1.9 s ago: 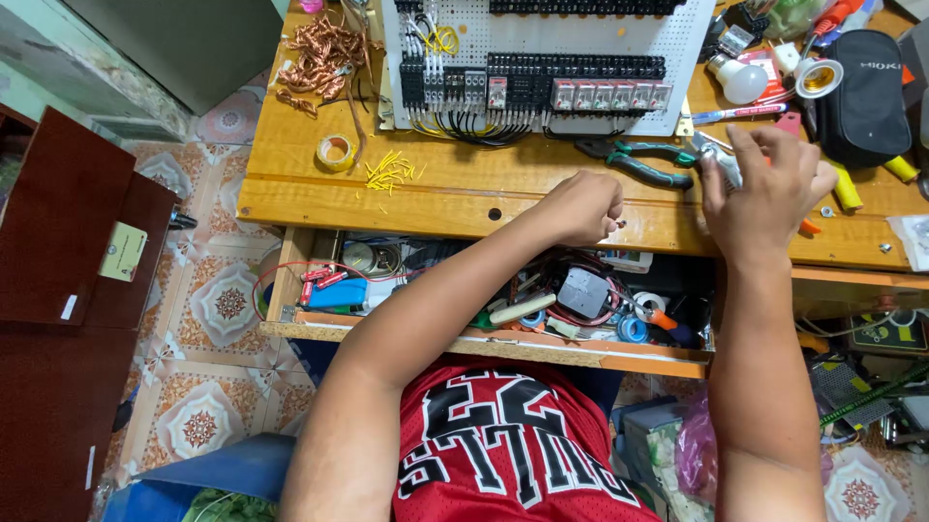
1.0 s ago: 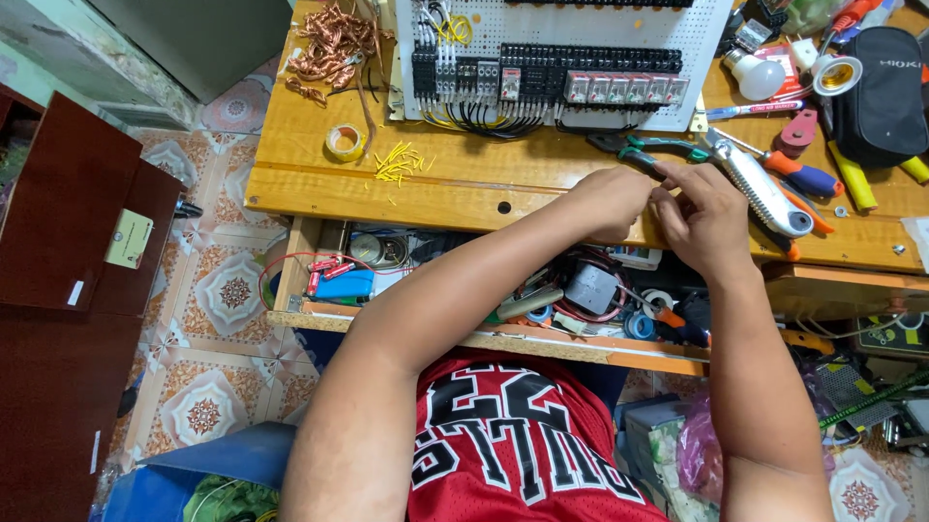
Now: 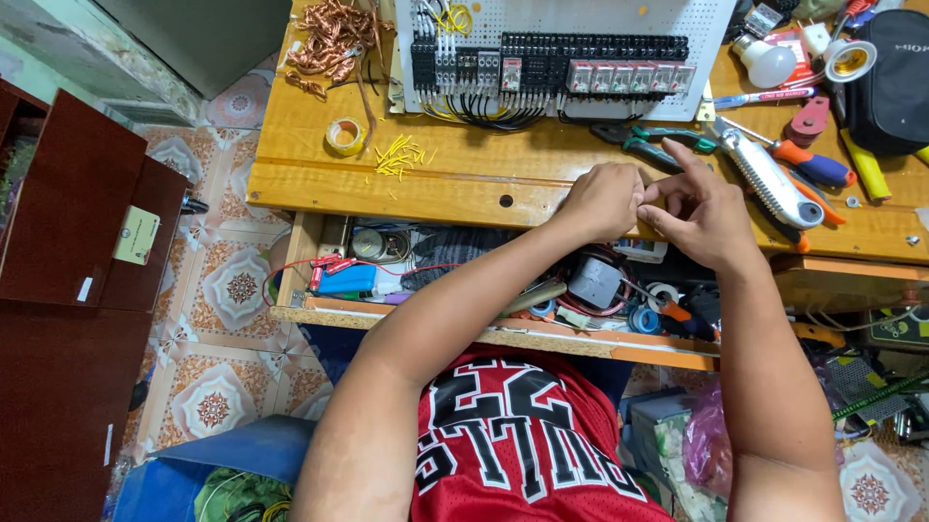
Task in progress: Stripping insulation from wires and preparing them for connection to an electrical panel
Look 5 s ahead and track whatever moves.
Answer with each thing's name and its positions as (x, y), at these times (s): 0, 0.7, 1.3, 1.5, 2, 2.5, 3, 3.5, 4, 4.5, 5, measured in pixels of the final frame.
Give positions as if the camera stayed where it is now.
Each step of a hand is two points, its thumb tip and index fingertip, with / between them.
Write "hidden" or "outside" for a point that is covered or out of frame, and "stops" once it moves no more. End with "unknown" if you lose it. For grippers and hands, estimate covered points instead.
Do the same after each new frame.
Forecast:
thin red wire: (640, 207) (629, 203) (640, 212) (640, 211) (627, 212) (632, 209) (627, 209) (635, 211) (637, 212) (631, 208) (507, 208)
left hand: (639, 199)/(631, 200) (629, 210)/(630, 202) (641, 226)/(640, 217) (634, 220)/(636, 221) (622, 225)/(633, 210) (631, 218)/(630, 211) (631, 215)/(626, 213) (632, 219)/(627, 213) (633, 220)/(629, 217) (620, 205)/(618, 197) (625, 197)/(608, 199)
right hand: (643, 209)/(661, 140) (636, 214)/(650, 140) (634, 227)/(644, 154) (638, 221)/(644, 155) (633, 214)/(642, 153) (636, 214)/(656, 137) (639, 218)/(662, 135) (638, 219)/(651, 162) (644, 218)/(661, 162) (636, 216)/(639, 165) (635, 208)/(637, 168)

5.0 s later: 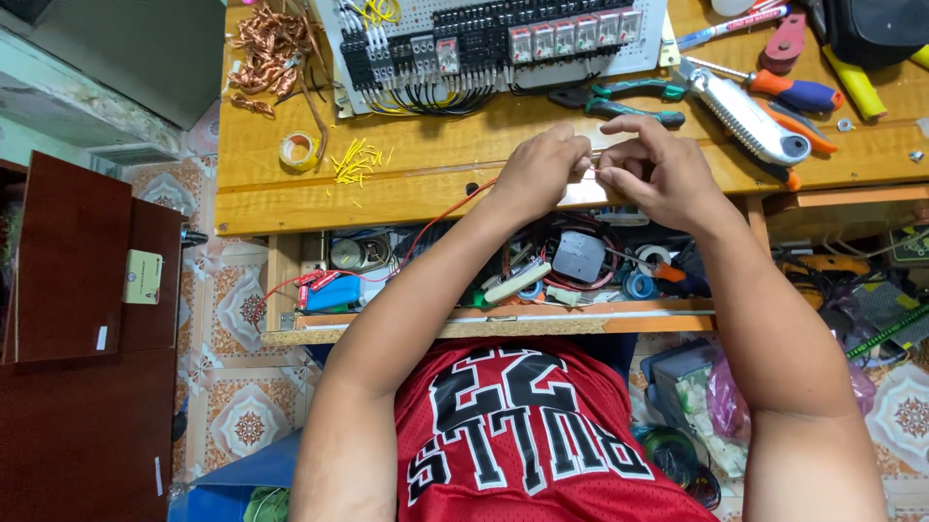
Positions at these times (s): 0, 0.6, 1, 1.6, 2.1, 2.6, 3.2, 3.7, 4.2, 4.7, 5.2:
white utility knife: (746, 117) (746, 117) (731, 95) (728, 111) (621, 181) (618, 179) (615, 177) hidden hidden hidden hidden
thin red wire: (472, 196) (479, 194) (470, 203) (469, 201) (466, 198) (462, 199) (461, 201) stops
left hand: (591, 163)/(576, 168) (585, 174)/(580, 170) (567, 166)/(567, 173) (559, 167)/(576, 169) (557, 169)/(568, 178) (556, 175)/(563, 182) (562, 177)/(564, 183) (552, 178)/(558, 186) stops
right hand: (602, 173)/(596, 131) (606, 172)/(606, 142) (700, 100)/(727, 71) (729, 144)/(707, 77) (631, 189)/(600, 173) (629, 185)/(595, 171) (626, 182)/(598, 168) (636, 186)/(595, 169) (632, 182)/(595, 172) (644, 191)/(597, 172) (637, 181)/(597, 167)

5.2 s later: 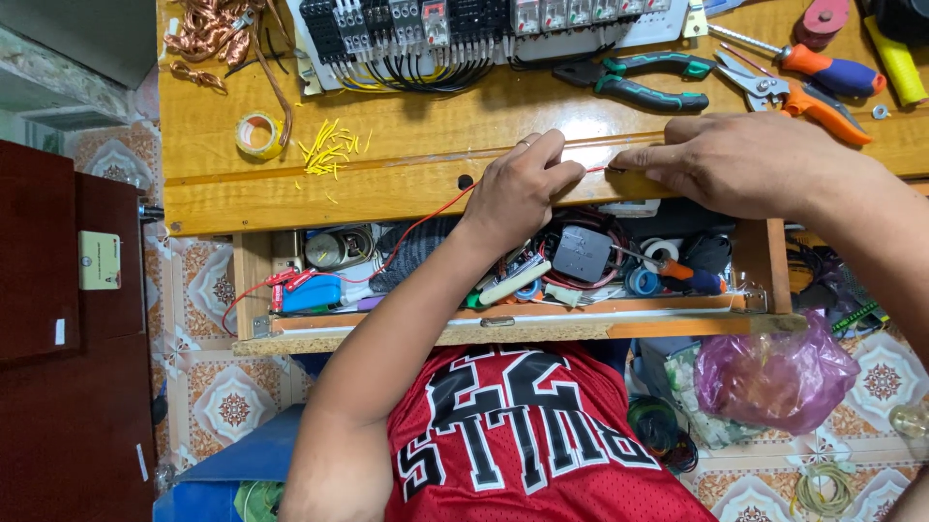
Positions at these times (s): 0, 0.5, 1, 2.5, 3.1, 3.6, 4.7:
white utility knife: hidden (728, 99) (745, 65) (777, 92) stops
thin red wire: (449, 204) (456, 200) (481, 213) (501, 165) (424, 176) (379, 201) (481, 184)
left hand: (553, 170)/(562, 180) (610, 168)/(591, 176) (611, 155)/(607, 156) (369, 100)/(372, 99) (144, 137)/(143, 139) (49, 191)/(33, 213) (174, 239)/(151, 212)
right hand: (653, 177)/(606, 157) (707, 115)/(722, 62) (704, 68)/(717, 38) (555, 176)/(548, 161) (491, 177)/(483, 169) (483, 191)/(483, 182) (716, 170)/(721, 174)

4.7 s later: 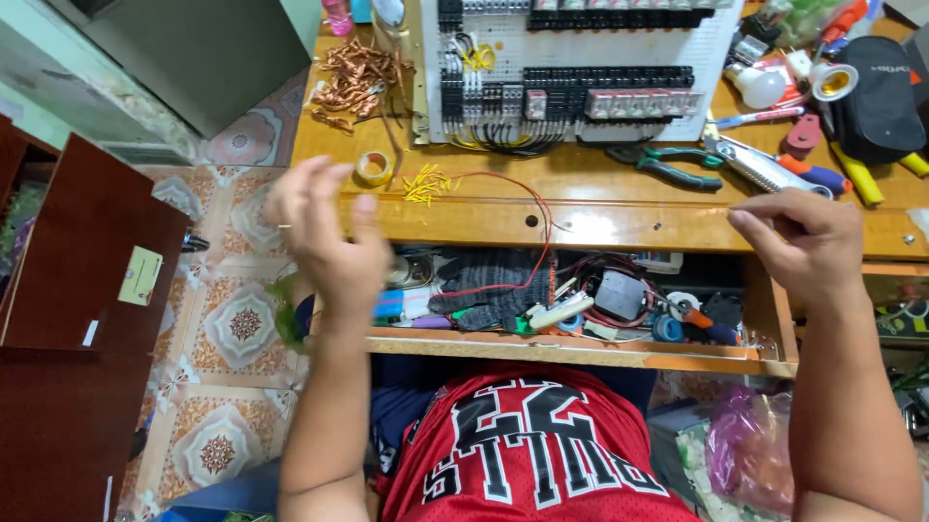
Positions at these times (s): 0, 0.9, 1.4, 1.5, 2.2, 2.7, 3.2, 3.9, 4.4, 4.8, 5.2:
thin red wire: (544, 215) (658, 254) (617, 295) (628, 291) (598, 254) (606, 270) (603, 265) (598, 281) (602, 281) (601, 268) (606, 262)
left hand: (357, 191)/(346, 170) (664, 253)/(624, 234) (631, 296)/(620, 294) (624, 279)/(614, 284) (610, 222)/(613, 214) (631, 222)/(632, 226) (630, 238)/(630, 233) (631, 237)/(633, 233) (632, 239)/(631, 231) stops
right hand: (733, 212)/(737, 216) (846, 289)/(848, 290) (785, 270)/(783, 272) (761, 279)/(760, 276) (674, 224)/(673, 211) (681, 258)/(678, 248) (644, 226)/(652, 223) (639, 201)/(645, 195) (674, 252)/(670, 243) (635, 213)/(640, 210) (670, 215)/(671, 210)

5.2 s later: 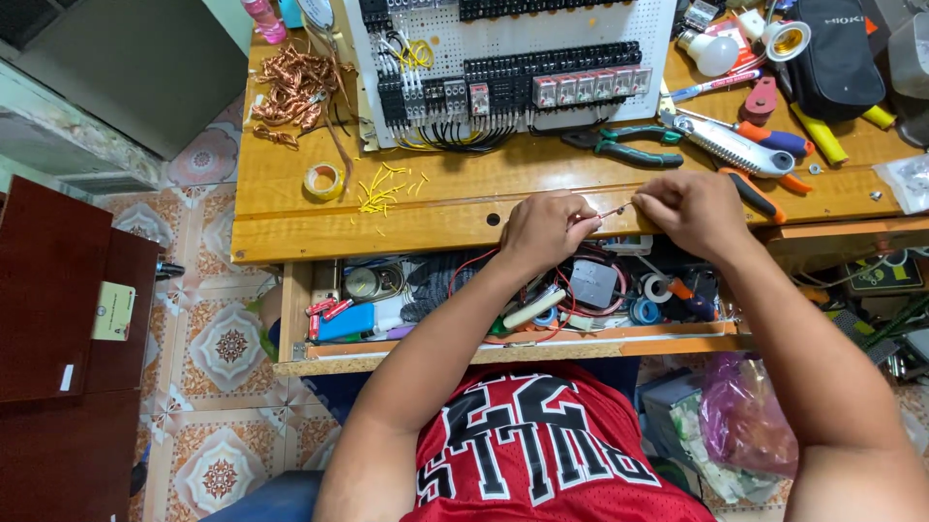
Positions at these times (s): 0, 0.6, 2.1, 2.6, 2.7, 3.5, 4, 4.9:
thin red wire: (578, 254) (577, 264) (597, 239) (598, 236) (597, 236) (602, 246) (579, 247) (561, 236)
left hand: (597, 226)/(594, 218) (593, 226)/(590, 217) (573, 239)/(560, 246) (576, 229)/(564, 230) (577, 228)/(570, 228) (588, 240)/(577, 241) (537, 288)/(523, 294) (524, 232)/(530, 210)
right hand: (638, 200)/(639, 193) (605, 209)/(617, 206) (614, 198)/(611, 195) (597, 225)/(599, 225) (595, 225)/(601, 226) (592, 222)/(598, 223) (591, 220)/(596, 222) (570, 215)/(575, 214)

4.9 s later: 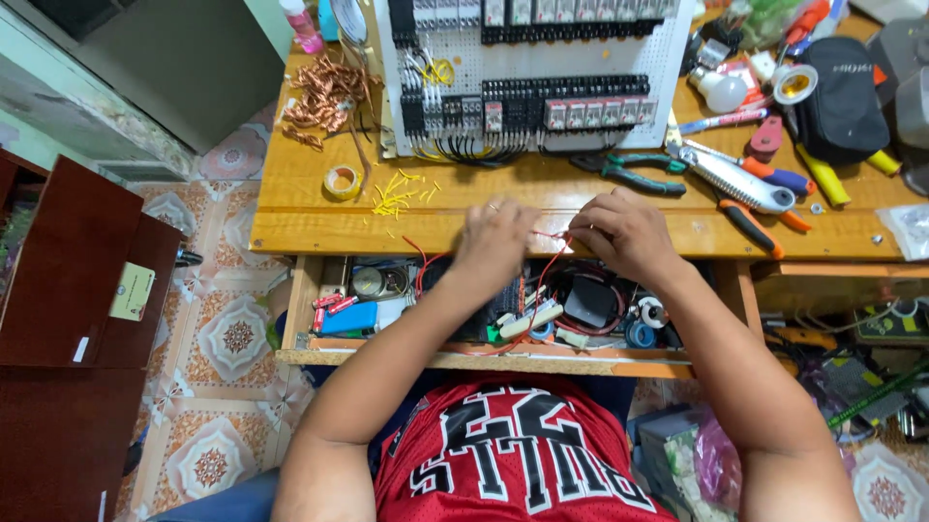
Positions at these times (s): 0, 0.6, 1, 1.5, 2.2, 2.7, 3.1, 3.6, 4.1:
thin red wire: (560, 249) (554, 246) (564, 259) (532, 259) (508, 258) (518, 257) (520, 272) (511, 272) (504, 265)
left hand: (526, 243)/(533, 223) (553, 234)/(549, 229) (534, 248)/(535, 247) (500, 259)/(500, 264) (437, 261)/(440, 267) (485, 259)/(488, 231) (527, 253)/(514, 248) (501, 269)/(492, 285) (486, 265)/(481, 276)
right hand: (570, 229)/(575, 228) (559, 225)/(564, 225) (551, 242)/(559, 244) (552, 241)/(556, 242) (553, 242)/(557, 241) (519, 250)/(519, 249) (524, 249)/(522, 239) (521, 259)/(525, 259) (523, 249)/(525, 248)

